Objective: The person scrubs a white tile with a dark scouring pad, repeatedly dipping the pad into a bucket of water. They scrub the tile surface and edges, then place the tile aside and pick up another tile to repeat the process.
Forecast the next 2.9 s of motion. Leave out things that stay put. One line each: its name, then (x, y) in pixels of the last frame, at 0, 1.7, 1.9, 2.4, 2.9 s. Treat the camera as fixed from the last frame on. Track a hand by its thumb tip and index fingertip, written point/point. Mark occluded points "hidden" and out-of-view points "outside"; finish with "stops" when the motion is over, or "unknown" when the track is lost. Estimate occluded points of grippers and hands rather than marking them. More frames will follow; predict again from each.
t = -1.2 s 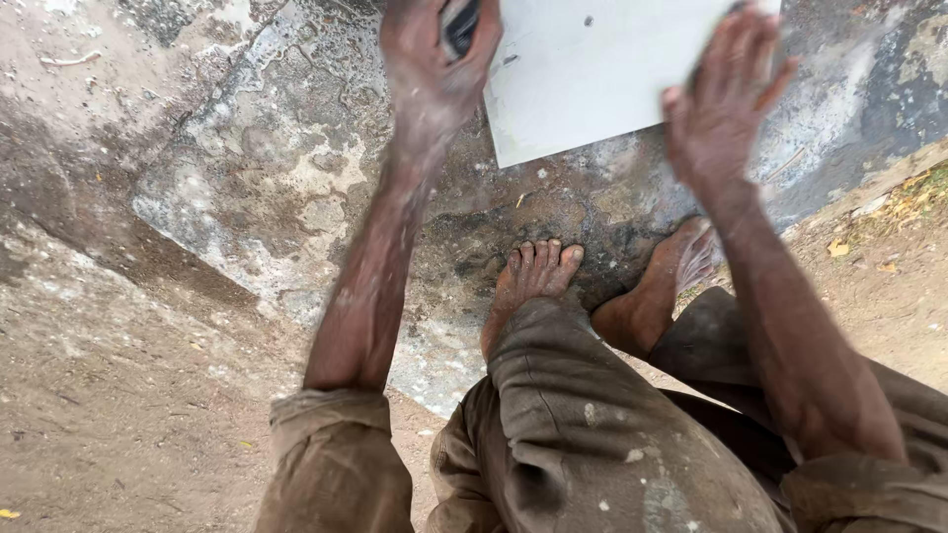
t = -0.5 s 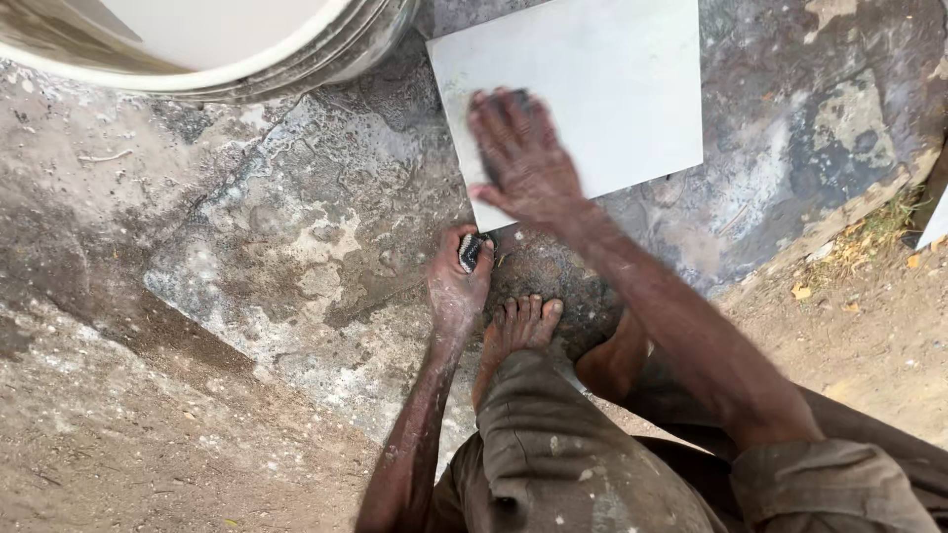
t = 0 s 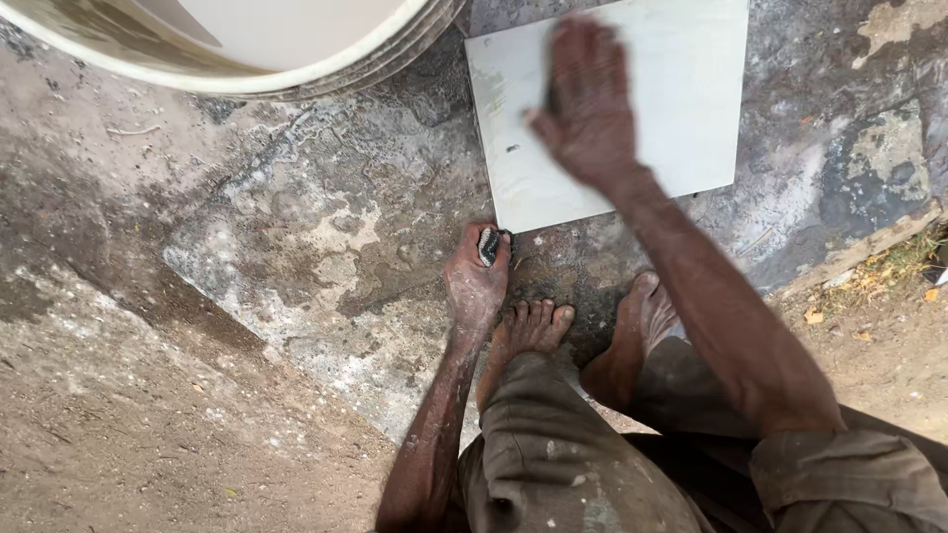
dark striped cloth: (489, 246) (497, 242) (494, 242) (487, 248) (443, 266)
dark scouring pad: (570, 81) (535, 69) (564, 92) (651, 122) (739, 153)
left hand: (503, 237)/(495, 229) (508, 235)/(499, 225) (508, 237)/(499, 230) (504, 242)/(496, 225) (462, 266)/(459, 250)
right hand: (523, 114)/(562, 41) (457, 118)/(489, 44) (549, 100)/(587, 37) (608, 133)/(665, 87) (650, 153)/(712, 119)

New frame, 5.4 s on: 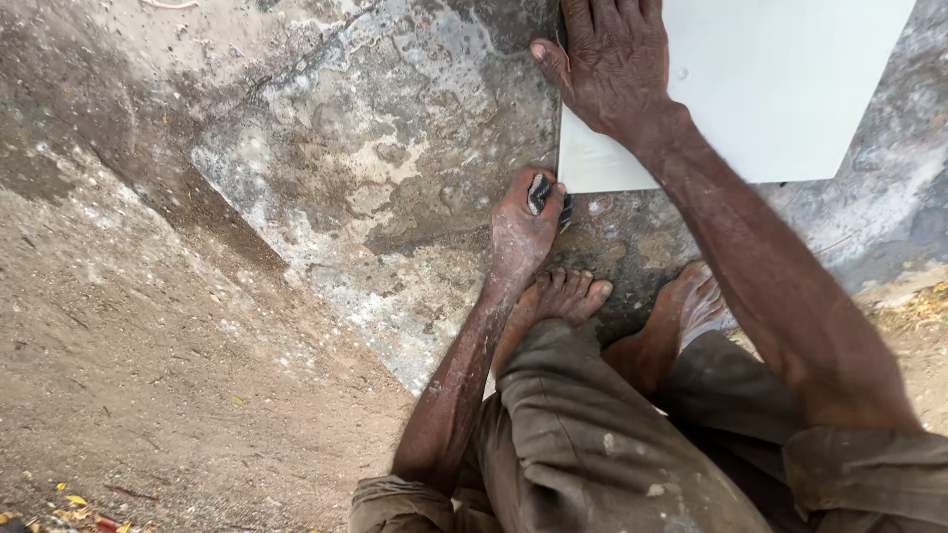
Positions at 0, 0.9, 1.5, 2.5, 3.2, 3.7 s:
dark striped cloth: (544, 197) (549, 220) (528, 195) (552, 180) (535, 186) (534, 186)
dark scouring pad: hidden (611, 6) (594, 150) hidden (788, 166) (792, 134)
left hand: (554, 189)/(550, 183) (561, 217)/(561, 180) (548, 184)/(543, 171) (564, 179)/(543, 162) (552, 182)/(532, 167) (550, 182)/(532, 170)
right hand: (526, 93)/(541, 8) (567, 89)/(582, 10) (578, 198)/(558, 121) outside (783, 83)/(871, 73) (789, 60)/(880, 45)

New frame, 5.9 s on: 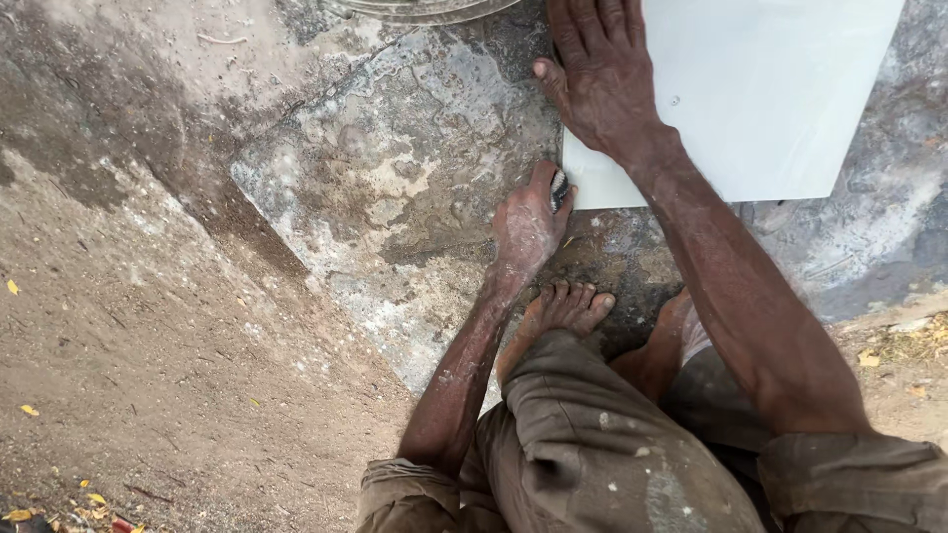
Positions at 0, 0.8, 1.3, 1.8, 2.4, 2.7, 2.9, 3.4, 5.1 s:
dark striped cloth: (558, 188) (566, 184) (548, 229) (546, 239) (542, 236) (550, 233) (553, 207) (561, 181) (553, 186)
dark scouring pad: hidden hidden (611, 105) (622, 55) (587, 184) (607, 180) (629, 176) (725, 114) (725, 12)
left hand: (571, 190)/(553, 175) (580, 182)/(558, 165) (564, 226)/(560, 194) (557, 227)/(551, 209) (553, 218)/(552, 201) (558, 220)/(553, 192) (570, 200)/(563, 178) (571, 186)/(556, 169) (566, 189)/(551, 171)

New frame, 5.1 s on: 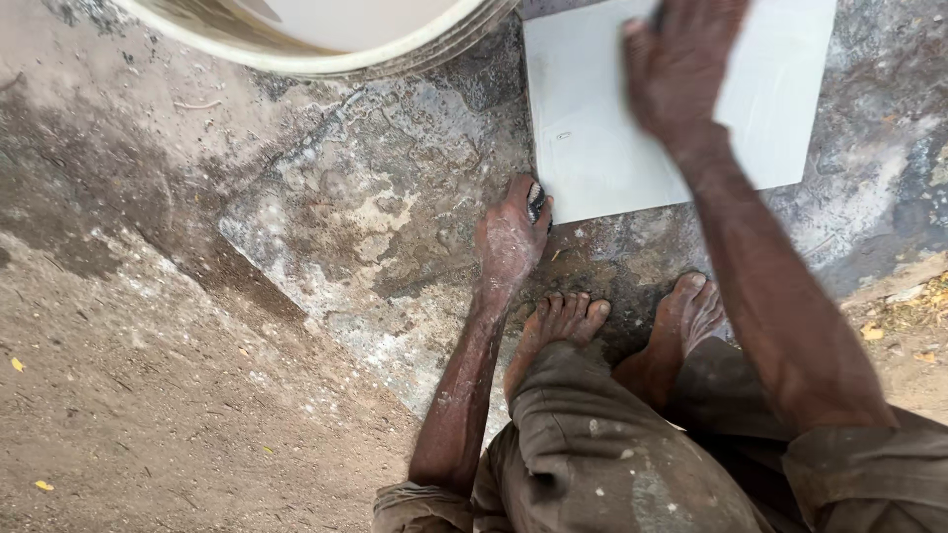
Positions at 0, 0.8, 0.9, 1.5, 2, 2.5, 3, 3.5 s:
dark striped cloth: (535, 200) (535, 199) (532, 198) (482, 225) (490, 233) (475, 238) (502, 248) (495, 246)
dark scouring pad: (674, 18) (706, 64) (710, 70) (544, 197) (601, 197) (576, 205) (668, 196) (698, 154)
left hand: (547, 201)/(531, 186) (549, 197)/(536, 186) (545, 196)/(531, 186) (494, 222)/(492, 211) (509, 224)/(506, 218) (491, 229)/(488, 219) (516, 243)/(510, 228) (512, 237)/(509, 223)
right hand: (624, 11)/outside (726, 26)/outside (658, 63)/(728, 4) (522, 235)/(552, 178) (568, 219)/(619, 171) (547, 255)/(573, 203) (633, 243)/(645, 180) (651, 188)/(694, 130)

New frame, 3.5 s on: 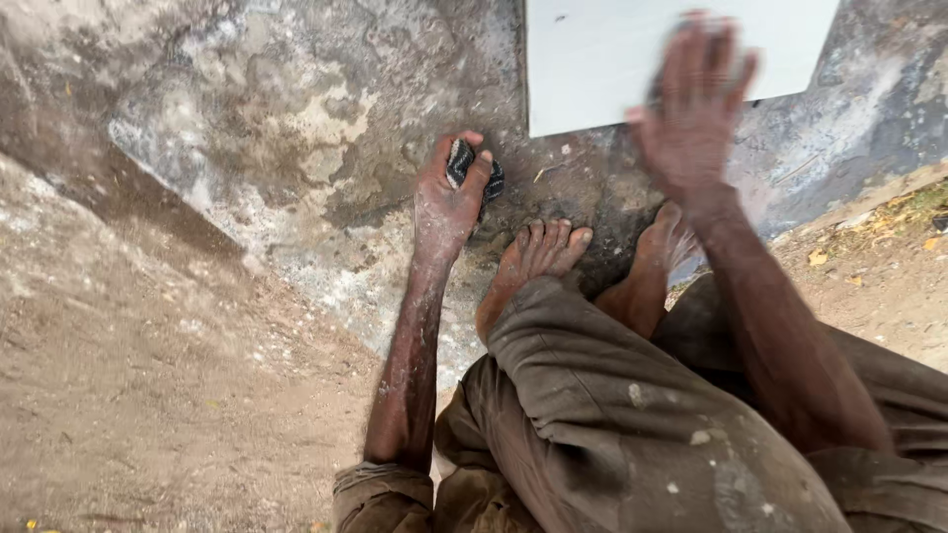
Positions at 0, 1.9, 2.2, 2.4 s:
dark striped cloth: (468, 166) (537, 170) (536, 167) (529, 168)
dark scouring pad: (687, 65) hidden outside (546, 46)
left hand: (488, 155)/(484, 140) (553, 184)/(518, 118) (550, 179)/(519, 120) (548, 170)/(530, 131)

